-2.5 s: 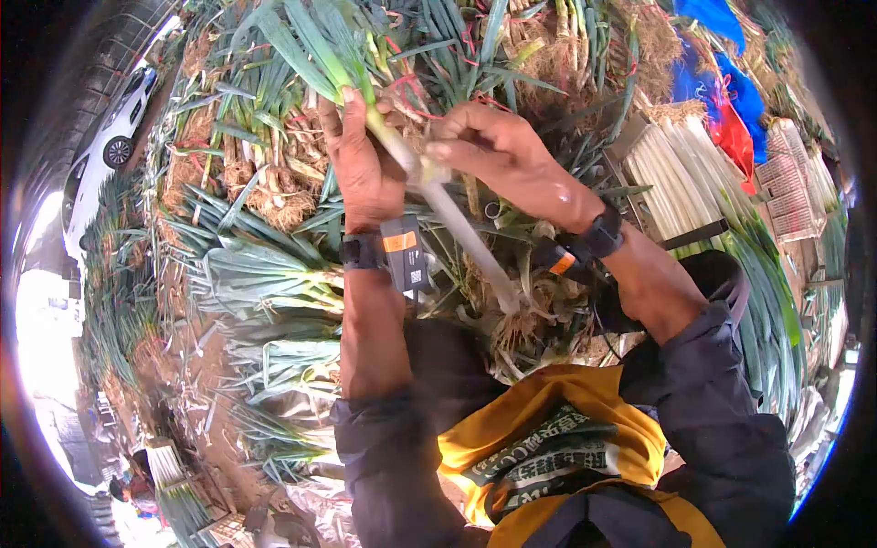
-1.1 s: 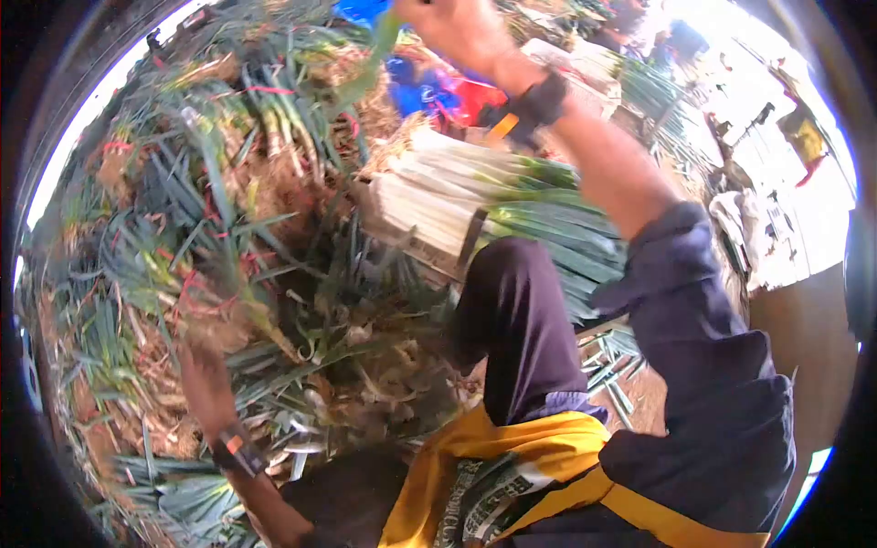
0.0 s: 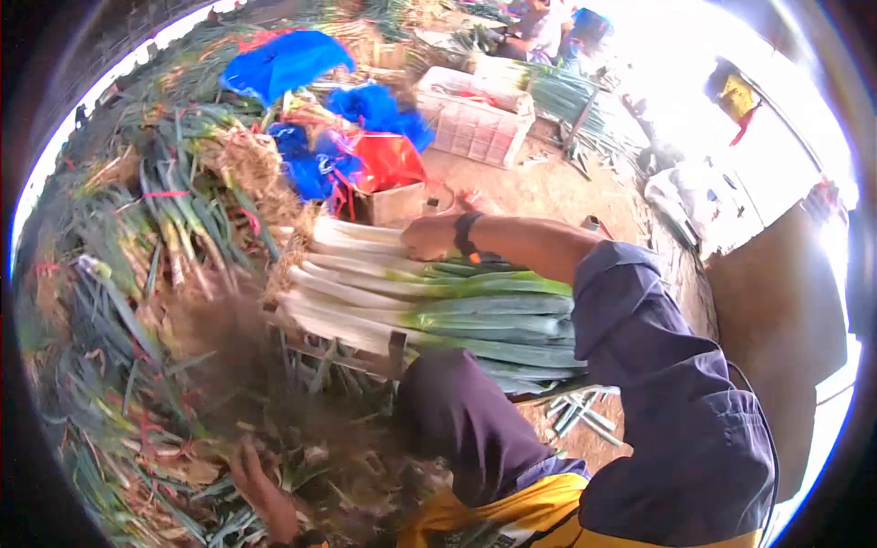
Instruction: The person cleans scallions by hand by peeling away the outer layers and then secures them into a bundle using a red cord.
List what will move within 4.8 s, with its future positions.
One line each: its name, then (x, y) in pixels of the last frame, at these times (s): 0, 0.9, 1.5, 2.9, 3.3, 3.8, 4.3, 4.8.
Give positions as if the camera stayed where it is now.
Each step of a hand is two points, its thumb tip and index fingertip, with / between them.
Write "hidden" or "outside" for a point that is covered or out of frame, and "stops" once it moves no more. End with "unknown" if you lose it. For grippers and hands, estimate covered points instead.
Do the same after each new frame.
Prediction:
long curved scallion: hidden (239, 462) (272, 529) outside outside outside outside outside
left hand: (244, 443)/(239, 431) outside/(160, 533) (187, 543)/(184, 533) outside/(156, 544) (165, 545)/(157, 524) (166, 540)/(152, 520) outside/(157, 534) unknown
right hand: (420, 247)/(422, 243) (230, 471)/(227, 453) (267, 539)/(259, 520) outside/(183, 537) outside/(182, 538) outside/(182, 527) outside/(191, 536) (285, 539)/(267, 523)

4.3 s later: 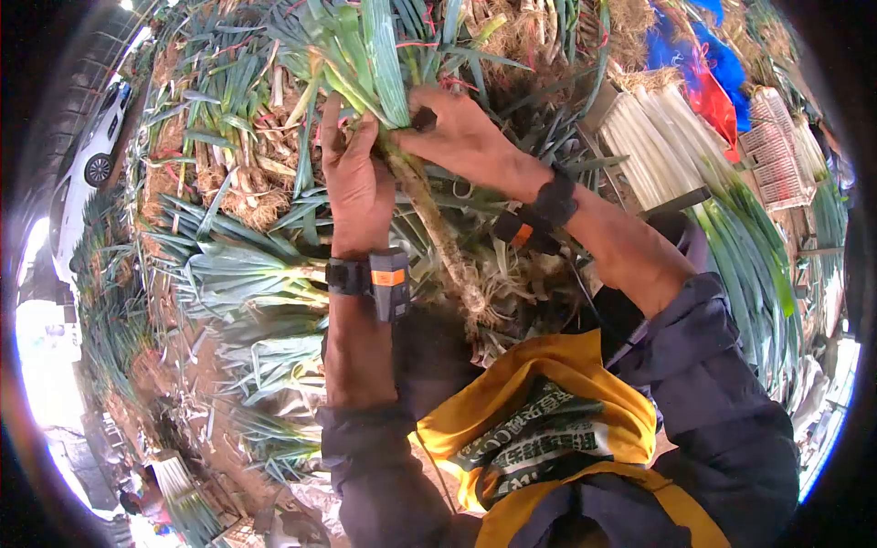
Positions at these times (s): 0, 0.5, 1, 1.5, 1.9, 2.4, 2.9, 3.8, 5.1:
long curved scallion: (397, 155) (307, 126) (334, 130) (372, 113) (384, 142) (386, 145) (313, 139) (285, 163) (303, 181)
left hand: (365, 118)/(347, 91) (267, 106)/(251, 86) (282, 107)/(289, 85) (340, 99)/(361, 84) (333, 107)/(346, 93) (349, 100)/(352, 87) (278, 113)/(282, 101) (230, 140)/(235, 129) (298, 172)/(283, 172)
right hand: (397, 138)/(397, 122) (480, 219)/(472, 195) (407, 155)/(407, 124) (375, 134)/(367, 90) (363, 138)/(371, 102) (392, 137)/(392, 119) (429, 242)/(406, 229) (485, 300)/(475, 293) (473, 271)/(468, 257)

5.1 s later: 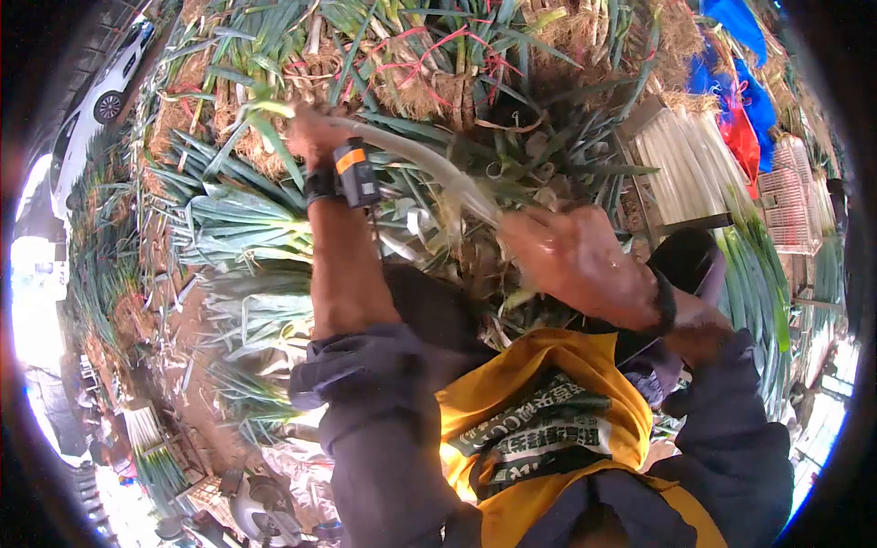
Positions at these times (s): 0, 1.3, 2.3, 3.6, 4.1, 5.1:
long curved scallion: (343, 126) (339, 87) (387, 67) (603, 47) (552, 91) (573, 44)
left hand: (329, 120)/(312, 118) (305, 80)/(312, 68) (371, 42)/(348, 42) (493, 71)/(480, 46) (514, 142)/(525, 137) (511, 106)/(503, 87)
right hand: (522, 247)/(521, 232) (520, 237)/(514, 221) (447, 200)/(446, 186) (612, 47)/(598, 45) (566, 109)/(567, 95) (576, 31)/(589, 44)

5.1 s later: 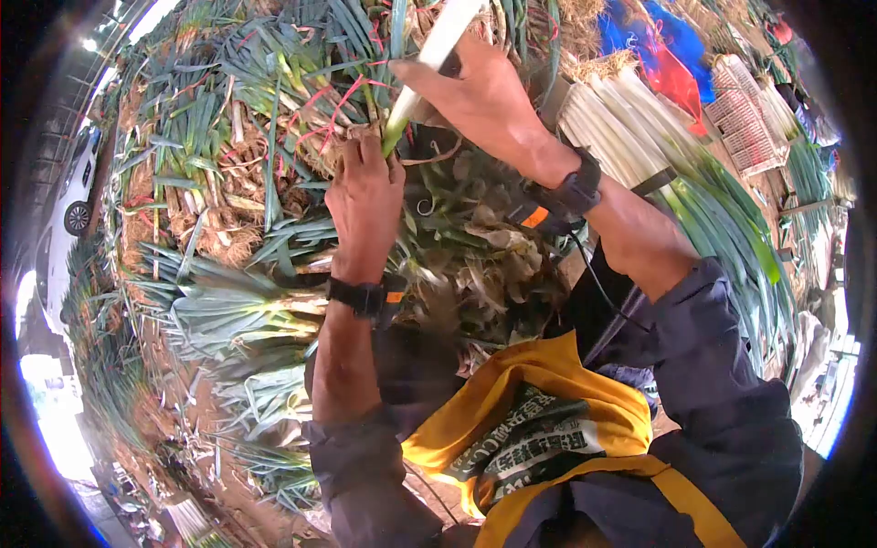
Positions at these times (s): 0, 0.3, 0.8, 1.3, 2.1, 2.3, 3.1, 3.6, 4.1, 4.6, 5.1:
long curved scallion: (422, 75) (415, 102) (485, 100) outside (691, 139) (685, 135) hidden hidden hidden hidden hidden
tangled red cord: (333, 110) (333, 110) (333, 110) (333, 110) (333, 110) (333, 110) (333, 110) (334, 124) (346, 191) (332, 192) (303, 186)
left hand: (393, 157)/(379, 142) (431, 184)/(427, 170) (449, 178)/(454, 167) (454, 187)/(458, 162) (513, 221)/(513, 193) (534, 244)/(535, 211) (510, 266)/(515, 217) (408, 217)/(401, 177) (346, 192)/(345, 174) (333, 191)/(330, 158) (286, 167)/(293, 164)
right hand: (403, 70)/(432, 70) (401, 111)/(416, 90) (479, 118)/(482, 114) (645, 2)/(644, 6) (683, 143)/(689, 140) (675, 141)/(679, 142) (501, 60)/(500, 56) (349, 117)/(341, 101) (366, 138)/(370, 135) (356, 177)/(360, 170) (359, 121)/(357, 123)

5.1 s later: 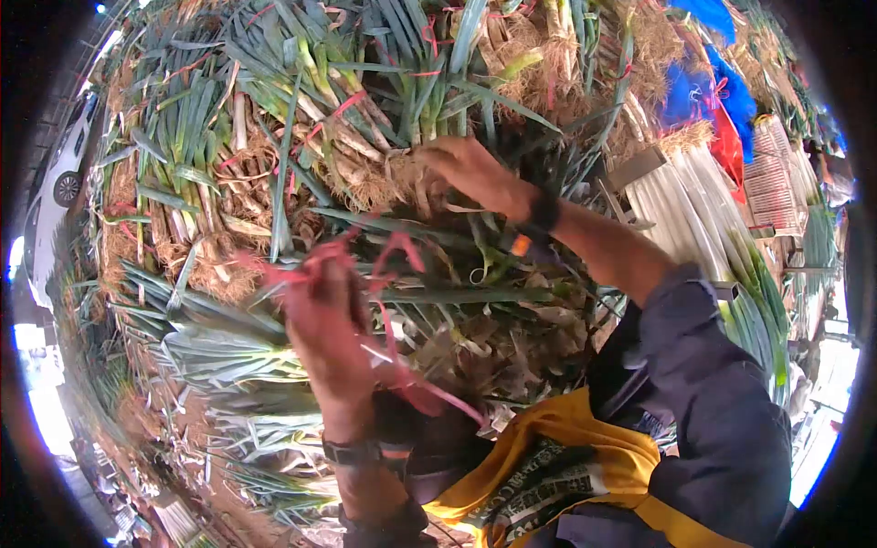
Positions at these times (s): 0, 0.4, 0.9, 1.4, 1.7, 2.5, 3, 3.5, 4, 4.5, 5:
tangled red cord: (349, 274) (311, 286) (318, 279) (227, 424) outside hidden hidden hidden hidden hidden hidden
thick leafy scallion: (428, 121) (429, 134) (444, 159) (487, 256) (499, 228) (527, 200) (564, 339) (474, 306) (489, 309) (449, 355) (389, 287)
red cord loop: (426, 74) (426, 74) (421, 70) (432, 140) (432, 149) hidden hidden hidden (183, 289) (172, 201) (147, 171)
thin scallion: (412, 123) (415, 136) (428, 163) (453, 301) (486, 329) stops
left hand: (336, 272)/(343, 258) (252, 286)/(278, 253) (249, 299)/(279, 269) (195, 491)/(202, 478) outside/(256, 547) outside (410, 390)/(418, 299) (395, 298)/(407, 238) (409, 305)/(434, 246) (387, 294)/(403, 248) (335, 238)/(329, 213)
right hand: (422, 172)/(414, 169) (430, 187)/(432, 174) (468, 231)/(444, 216) (542, 320)/(505, 312) (559, 307)/(531, 271) (583, 305)/(560, 270) (597, 449)/(615, 400) (631, 424)/(638, 388) (629, 406)/(633, 358) (503, 429)/(505, 391) (541, 379)/(538, 365)

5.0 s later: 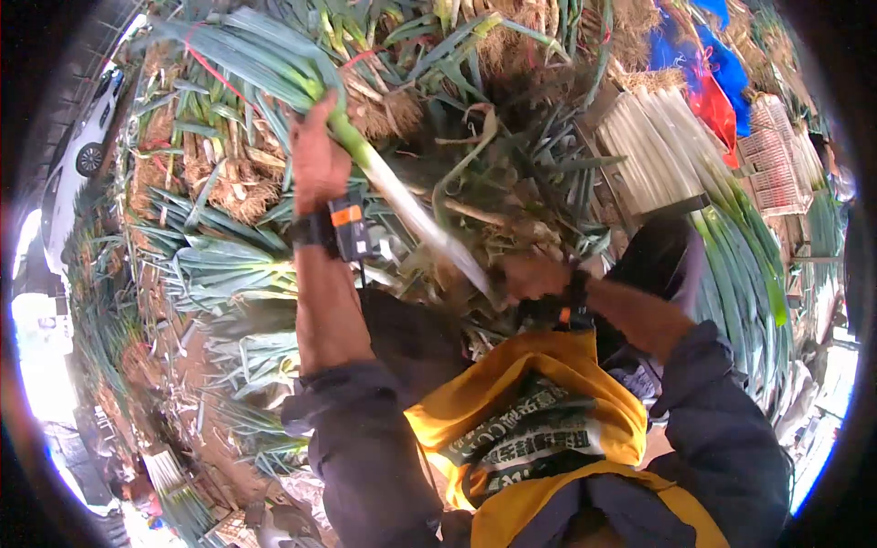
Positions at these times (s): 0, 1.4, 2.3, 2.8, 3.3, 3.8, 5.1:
thick leafy scallion: (363, 153) (220, 265) (279, 183) (289, 184) (343, 131) (384, 137) (548, 53)
red cord loop: (208, 66) hidden (324, 199) (308, 163) (335, 143) (372, 200) hidden
left hand: (324, 92)/(324, 85) (138, 260)/(147, 225) (211, 157)/(218, 150) (233, 146)/(246, 140) (285, 100)/(274, 92) (336, 85)/(330, 60) (321, 500)/(327, 496)
right hand: (511, 285)/(509, 273) (527, 199)/(536, 207) (440, 241)/(433, 209) (525, 267)/(510, 251) (441, 168)/(431, 117) (371, 147)/(380, 134) (576, 46)/(549, 20)

